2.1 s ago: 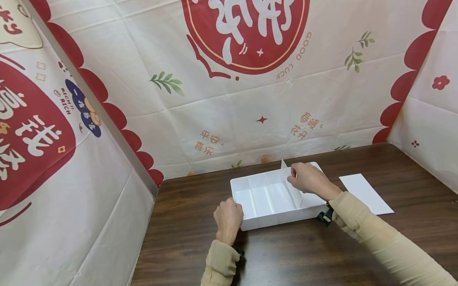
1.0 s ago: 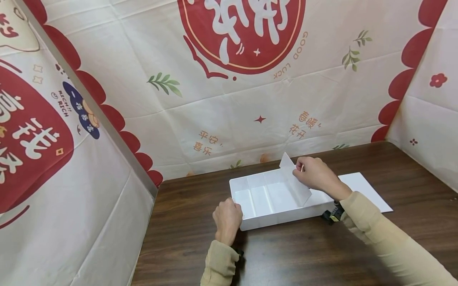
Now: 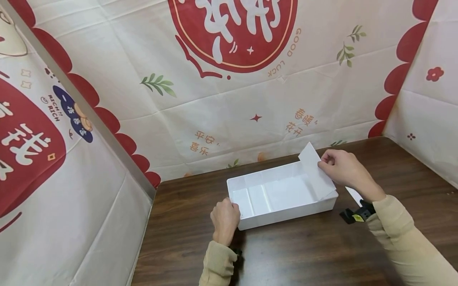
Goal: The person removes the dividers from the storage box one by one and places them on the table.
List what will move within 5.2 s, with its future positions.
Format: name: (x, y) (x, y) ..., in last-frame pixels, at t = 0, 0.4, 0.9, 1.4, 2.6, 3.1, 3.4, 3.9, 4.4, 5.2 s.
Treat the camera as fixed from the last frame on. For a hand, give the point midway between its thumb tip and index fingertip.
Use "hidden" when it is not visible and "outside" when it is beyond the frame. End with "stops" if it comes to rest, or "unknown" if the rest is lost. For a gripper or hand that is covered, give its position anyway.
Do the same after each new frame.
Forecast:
white plastic divider: (316, 172) (335, 169) (357, 170) (381, 172) hidden hidden hidden (395, 196) stops
right hand: (328, 165) (346, 163) (368, 165) (393, 167) unknown

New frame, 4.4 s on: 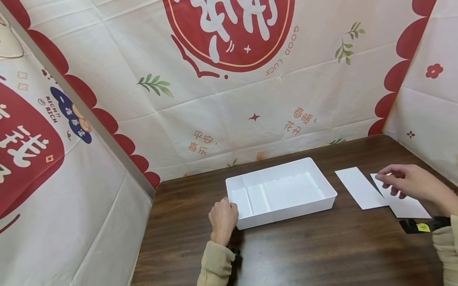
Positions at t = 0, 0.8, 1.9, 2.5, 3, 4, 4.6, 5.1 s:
right hand: (383, 177) (352, 177) (299, 180) (277, 183) (270, 186) stops

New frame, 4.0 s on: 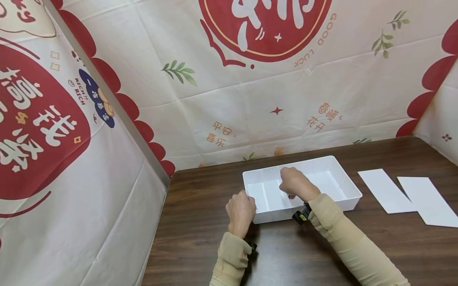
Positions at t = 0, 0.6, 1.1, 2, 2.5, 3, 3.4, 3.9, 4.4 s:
white plastic divider: (286, 195) (285, 194) (285, 192) (285, 190) (285, 189) stops

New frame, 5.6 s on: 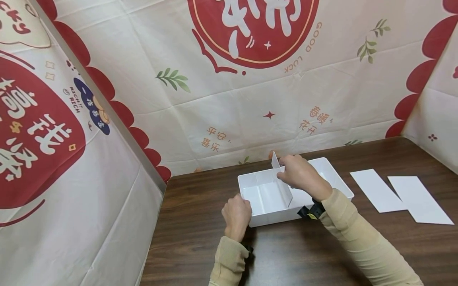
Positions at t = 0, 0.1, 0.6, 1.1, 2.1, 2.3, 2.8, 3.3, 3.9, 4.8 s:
white plastic divider: (282, 181) (283, 181) (292, 188) (300, 198) (313, 222) (315, 227) (311, 242) (309, 249) (307, 251) (305, 254)
right hand: (287, 171) (288, 171) (299, 177) (305, 188) (318, 214) (319, 221) (315, 234) (313, 240) stops

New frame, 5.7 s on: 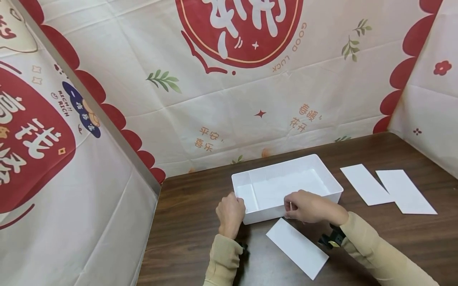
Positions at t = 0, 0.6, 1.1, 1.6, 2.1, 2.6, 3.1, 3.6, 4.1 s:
right hand: (294, 215) (268, 195) (262, 191) stops

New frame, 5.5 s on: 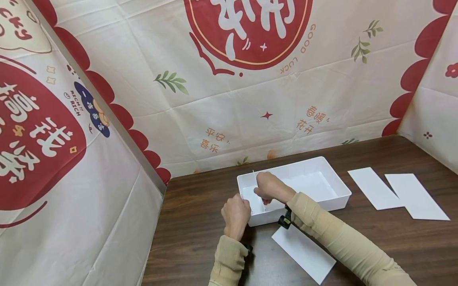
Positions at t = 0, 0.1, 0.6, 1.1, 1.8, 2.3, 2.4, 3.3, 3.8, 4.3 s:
white plastic divider: (259, 193) (259, 192) (259, 191) (259, 190) (259, 188) (259, 187) (259, 187) (259, 187) (258, 186) (258, 175)
right hand: (267, 195) (267, 194) (267, 193) (267, 191) (267, 187) (266, 186) (266, 185) (266, 184) (266, 184) (267, 174)

